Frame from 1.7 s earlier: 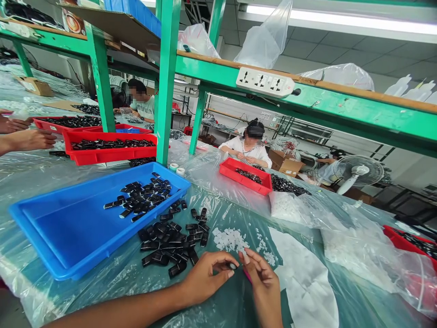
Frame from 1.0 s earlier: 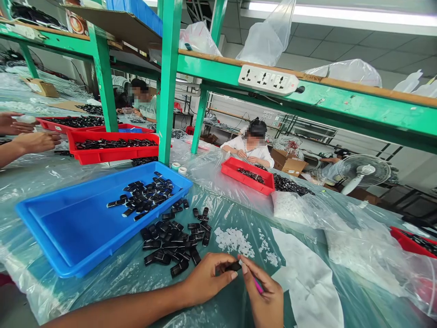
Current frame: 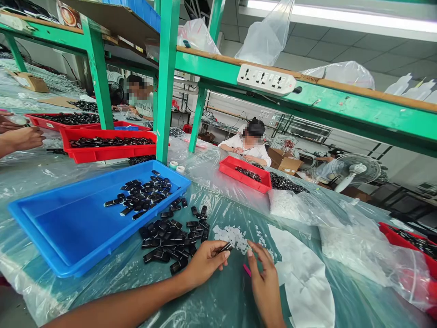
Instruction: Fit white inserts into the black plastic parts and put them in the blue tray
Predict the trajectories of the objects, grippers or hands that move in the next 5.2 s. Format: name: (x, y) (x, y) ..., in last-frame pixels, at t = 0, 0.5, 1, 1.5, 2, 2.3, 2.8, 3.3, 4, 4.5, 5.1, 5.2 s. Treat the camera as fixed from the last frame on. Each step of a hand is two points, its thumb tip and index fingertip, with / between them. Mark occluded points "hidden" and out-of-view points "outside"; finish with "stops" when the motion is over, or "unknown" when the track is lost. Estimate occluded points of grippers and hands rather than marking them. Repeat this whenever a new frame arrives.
black plastic part: (224, 248) (227, 252) (229, 254) (229, 262) (229, 263) (229, 258) (170, 178) hidden hidden hidden hidden hidden
black plastic part: hidden hidden hidden hidden hidden hidden hidden hidden (213, 219) (222, 222) (220, 234) (219, 236)
translucent squeeze bottle: (281, 273) (281, 273) (281, 273) (281, 273) (281, 273) (281, 273) (281, 273) (281, 273) (281, 273) (281, 273) (273, 264) (270, 259)
small white insert: hidden hidden (245, 251) (240, 262) (242, 265) (242, 257) hidden hidden hidden hidden hidden hidden
left hand: (233, 253)/(233, 260) (234, 257)/(233, 260) (236, 261)/(237, 261) (239, 266)/(243, 270) (239, 269)/(244, 275) (244, 260)/(247, 258) (179, 185)/(179, 174) (189, 226)/(199, 221) (218, 218)/(219, 219) (224, 218)/(230, 218) (229, 235)/(227, 234) (226, 233)/(228, 236)
right hand: (250, 253)/(245, 243) (244, 256)/(239, 252) (248, 251)/(245, 253) (245, 258)/(238, 254) (243, 264)/(241, 258) (246, 256)/(245, 251) (244, 260)/(242, 256) (247, 258)/(243, 255) (260, 257)/(258, 255) (277, 261)/(293, 240) (267, 259)/(269, 257) (264, 259)/(266, 252)

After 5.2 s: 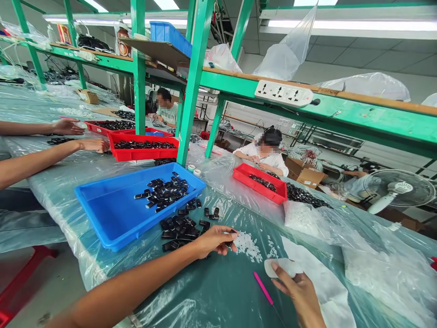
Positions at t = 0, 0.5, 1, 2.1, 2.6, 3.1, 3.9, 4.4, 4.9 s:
black plastic part: (230, 236) (235, 241) (236, 255) (235, 258) (234, 259) (232, 258) (233, 256) (233, 256) (236, 255)
translucent squeeze bottle: (281, 268) (273, 260) (266, 264) (263, 271) (263, 273) (260, 275) (261, 271) (261, 271) (266, 265)
left hand: (238, 233)/(239, 237) (240, 247)/(243, 245) (239, 264)/(245, 256) (238, 267)/(244, 260) (238, 268)/(243, 260) (238, 268)/(239, 263) (238, 264)/(240, 260) stops
right hand: (274, 265)/(277, 260) (280, 257)/(269, 246) (273, 259)/(267, 270) (263, 261)/(265, 264) (262, 264)/(264, 265) (257, 268)/(261, 268) (263, 262)/(263, 262) (263, 261)/(262, 263) (277, 260)/(269, 265)

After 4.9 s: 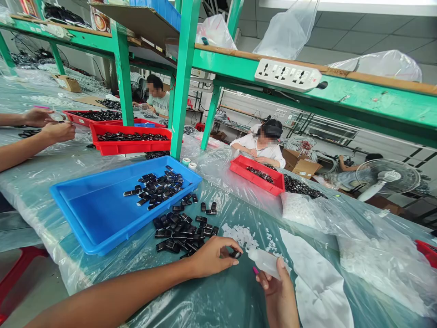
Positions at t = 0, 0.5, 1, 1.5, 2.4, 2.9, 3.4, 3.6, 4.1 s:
black plastic part: (235, 253) (233, 255) (235, 253) (233, 254) (230, 236) (231, 244) (240, 261) (240, 260) (240, 257)
translucent squeeze bottle: (267, 262) (264, 268) (271, 264) (280, 255) (286, 273) stops
left hand: (240, 263)/(242, 255) (239, 266)/(239, 257) (240, 264)/(241, 255) (235, 260)/(242, 258) (234, 242)/(238, 237) (236, 252)/(240, 247) (248, 272)/(249, 271) (247, 271)/(248, 276) (243, 260)/(240, 275)
right hand: (278, 257)/(269, 262) (264, 263)/(265, 258) (275, 260)/(268, 255) (277, 257)/(280, 249) (248, 259)/(246, 248) (250, 256)/(245, 250) (254, 257)/(252, 251) (249, 260)/(247, 253) (247, 264)/(244, 253)

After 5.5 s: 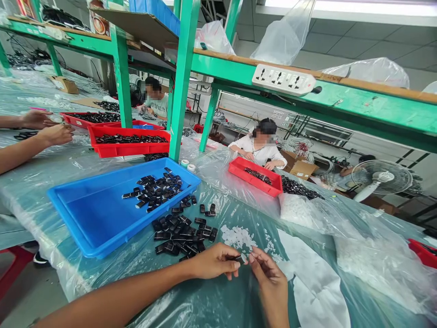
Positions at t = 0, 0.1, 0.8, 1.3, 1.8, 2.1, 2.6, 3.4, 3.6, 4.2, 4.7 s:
pink-handled pick tool: hidden hidden hidden (256, 279) (260, 281) (256, 278) (262, 286) (262, 284) stops
left hand: (246, 267)/(243, 276) (246, 270)/(243, 279) (247, 267)/(246, 276) (247, 264)/(245, 275) (245, 251)/(248, 272) (245, 258)/(247, 271) (247, 263)/(246, 262) (201, 226)/(207, 225) (207, 231)/(210, 231) (233, 222)/(234, 224) (234, 228)/(237, 229)
right hand: (253, 256)/(251, 251) (251, 257)/(249, 251) (250, 257)/(245, 250) (246, 265)/(244, 251) (248, 259)/(248, 251) (246, 260)/(245, 255) (250, 261)/(249, 253) (249, 262)/(244, 257) (249, 263)/(244, 258) (287, 261)/(301, 248) (281, 274)/(288, 264)

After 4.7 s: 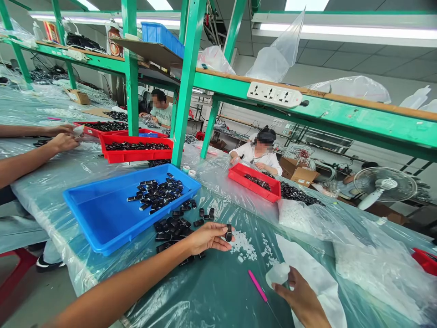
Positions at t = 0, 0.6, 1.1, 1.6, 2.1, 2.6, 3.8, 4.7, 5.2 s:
black plastic part: (229, 233) (226, 236) (226, 240) (228, 251) (228, 251) (230, 246) (228, 240) (227, 250) (225, 254)
translucent squeeze bottle: (278, 274) (269, 259) (269, 258) (269, 259) (271, 261) (272, 260) (269, 258) (257, 263) (253, 267)
left hand: (230, 229)/(233, 231) (226, 226)/(231, 235) (230, 246)/(233, 238) (232, 260)/(236, 254) (232, 258)/(237, 254) (232, 253)/(237, 245) (229, 246)/(236, 237) (230, 258)/(231, 251) (230, 260)/(235, 257)
right hand: (276, 276)/(283, 267) (265, 260)/(268, 252) (274, 257)/(265, 245) (275, 258)/(265, 246) (278, 260)/(268, 247) (278, 261)/(270, 260) (274, 260)/(267, 253) (258, 257)/(255, 255) (252, 260)/(255, 257)

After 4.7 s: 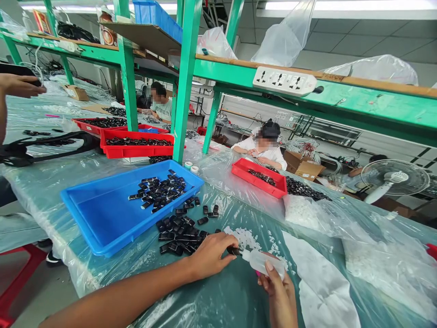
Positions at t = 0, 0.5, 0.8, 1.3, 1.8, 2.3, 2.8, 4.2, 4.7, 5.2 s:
left hand: (237, 258)/(238, 251) (237, 261)/(242, 257) (237, 263)/(244, 259) (237, 264)/(240, 258) (237, 265)/(237, 259) (238, 271)/(239, 260) (238, 266)/(237, 258) (240, 264)/(243, 258) (241, 269)/(240, 258) (240, 269)/(239, 257)
right hand: (268, 259)/(264, 255) (262, 263)/(264, 258) (262, 264)/(265, 261) (263, 264)/(263, 262) (261, 264)/(262, 262) (263, 265)/(264, 262) (261, 267)/(262, 264) (264, 265)/(264, 262) (265, 264)/(264, 263) (272, 261)/(264, 259)

